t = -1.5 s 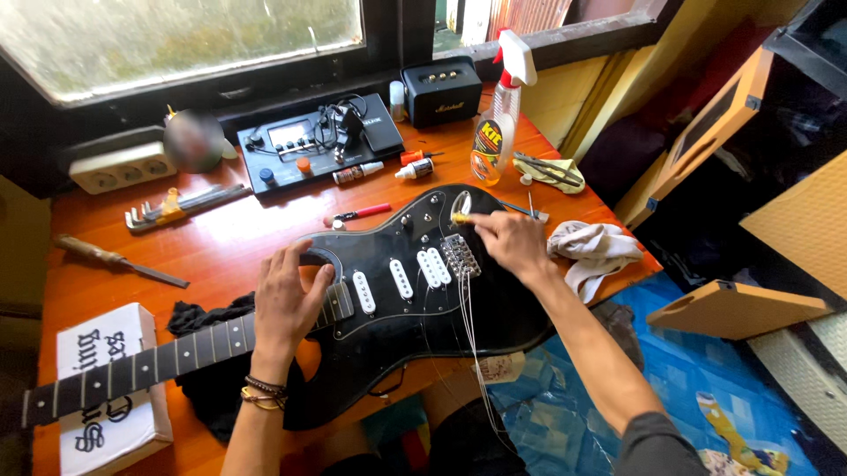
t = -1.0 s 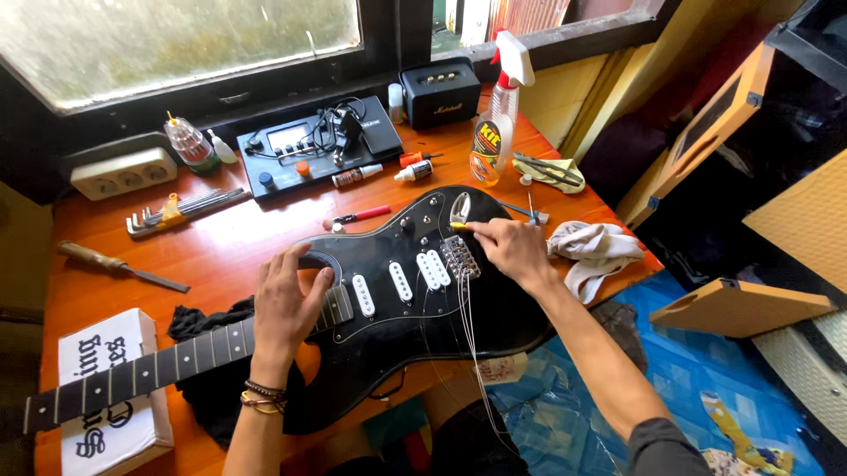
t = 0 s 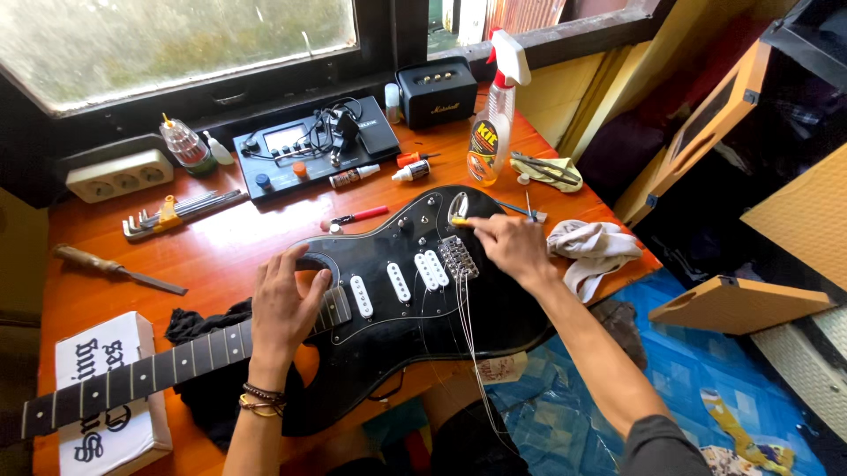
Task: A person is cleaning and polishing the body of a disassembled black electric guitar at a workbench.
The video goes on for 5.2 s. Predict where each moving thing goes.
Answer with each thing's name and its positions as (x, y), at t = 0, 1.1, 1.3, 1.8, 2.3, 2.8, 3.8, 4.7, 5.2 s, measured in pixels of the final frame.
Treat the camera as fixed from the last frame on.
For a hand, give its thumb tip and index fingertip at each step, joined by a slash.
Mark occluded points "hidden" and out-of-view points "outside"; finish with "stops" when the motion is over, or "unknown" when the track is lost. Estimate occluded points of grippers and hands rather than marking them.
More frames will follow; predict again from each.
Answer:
right hand: (478, 229)/(467, 220) (470, 232)/(461, 223) (472, 231)/(462, 223) (475, 229)/(464, 221) (477, 230)/(468, 221) (477, 226)/(471, 217) (476, 219)/(460, 222) (482, 217)/(463, 219) (484, 213)/(469, 216)

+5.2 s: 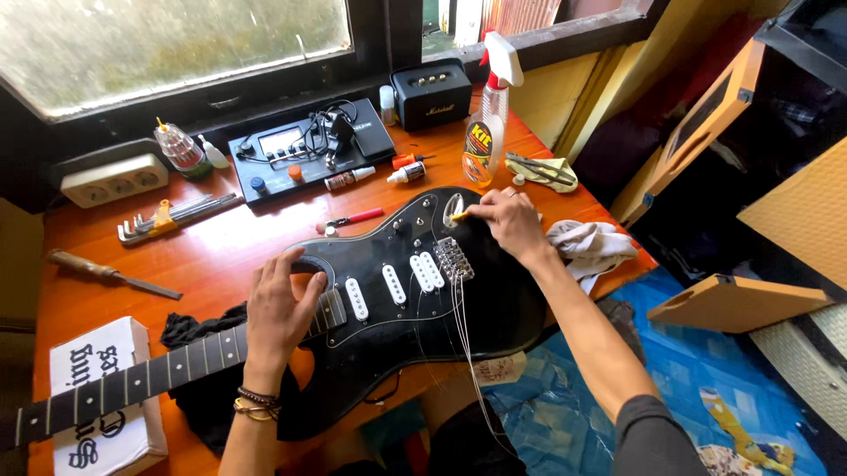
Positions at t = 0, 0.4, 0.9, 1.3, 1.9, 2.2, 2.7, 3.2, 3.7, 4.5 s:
yellow toothbrush: (462, 216) (460, 216) (457, 217) (459, 218) (454, 222) (461, 216) (456, 221) (448, 226) (446, 224) (452, 219)
left hand: (323, 276)/(303, 247) (323, 276)/(303, 248) (323, 275)/(303, 246) (322, 275)/(302, 247) (323, 274)/(302, 246) (323, 275)/(304, 248) (322, 274)/(301, 246) (329, 278)/(313, 248) (336, 282)/(328, 252) (332, 283)/(326, 247)

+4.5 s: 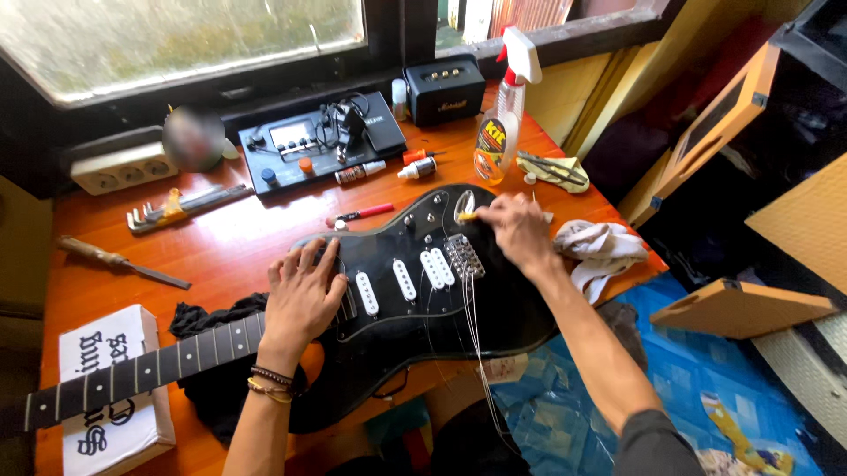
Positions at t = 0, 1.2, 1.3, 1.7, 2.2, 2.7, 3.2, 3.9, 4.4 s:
yellow toothbrush: (470, 216) (563, 199) (562, 200) (569, 216) stops
white cleaning cloth: (601, 250) (601, 250) (601, 250) (601, 250) (602, 247) (537, 217) (508, 211) stops
right hand: (486, 216)/(477, 216) (567, 204)/(560, 199) (559, 207)/(553, 197) (576, 266)/(570, 240) (608, 197)/(603, 203) (465, 225)/(458, 218) (457, 230)/(455, 224) (453, 230)/(456, 232) (463, 230)/(460, 225)

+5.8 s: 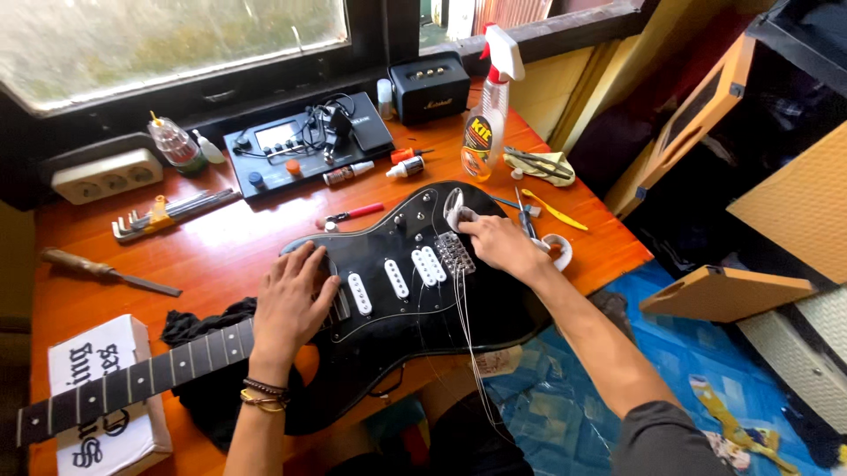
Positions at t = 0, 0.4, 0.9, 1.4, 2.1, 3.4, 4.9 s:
right hand: (473, 231)/(450, 230) (471, 232)/(451, 230) (469, 230)/(449, 224) (474, 232)/(454, 229) (464, 215)/(450, 214) (467, 236)/(448, 230) (471, 207)/(457, 199)

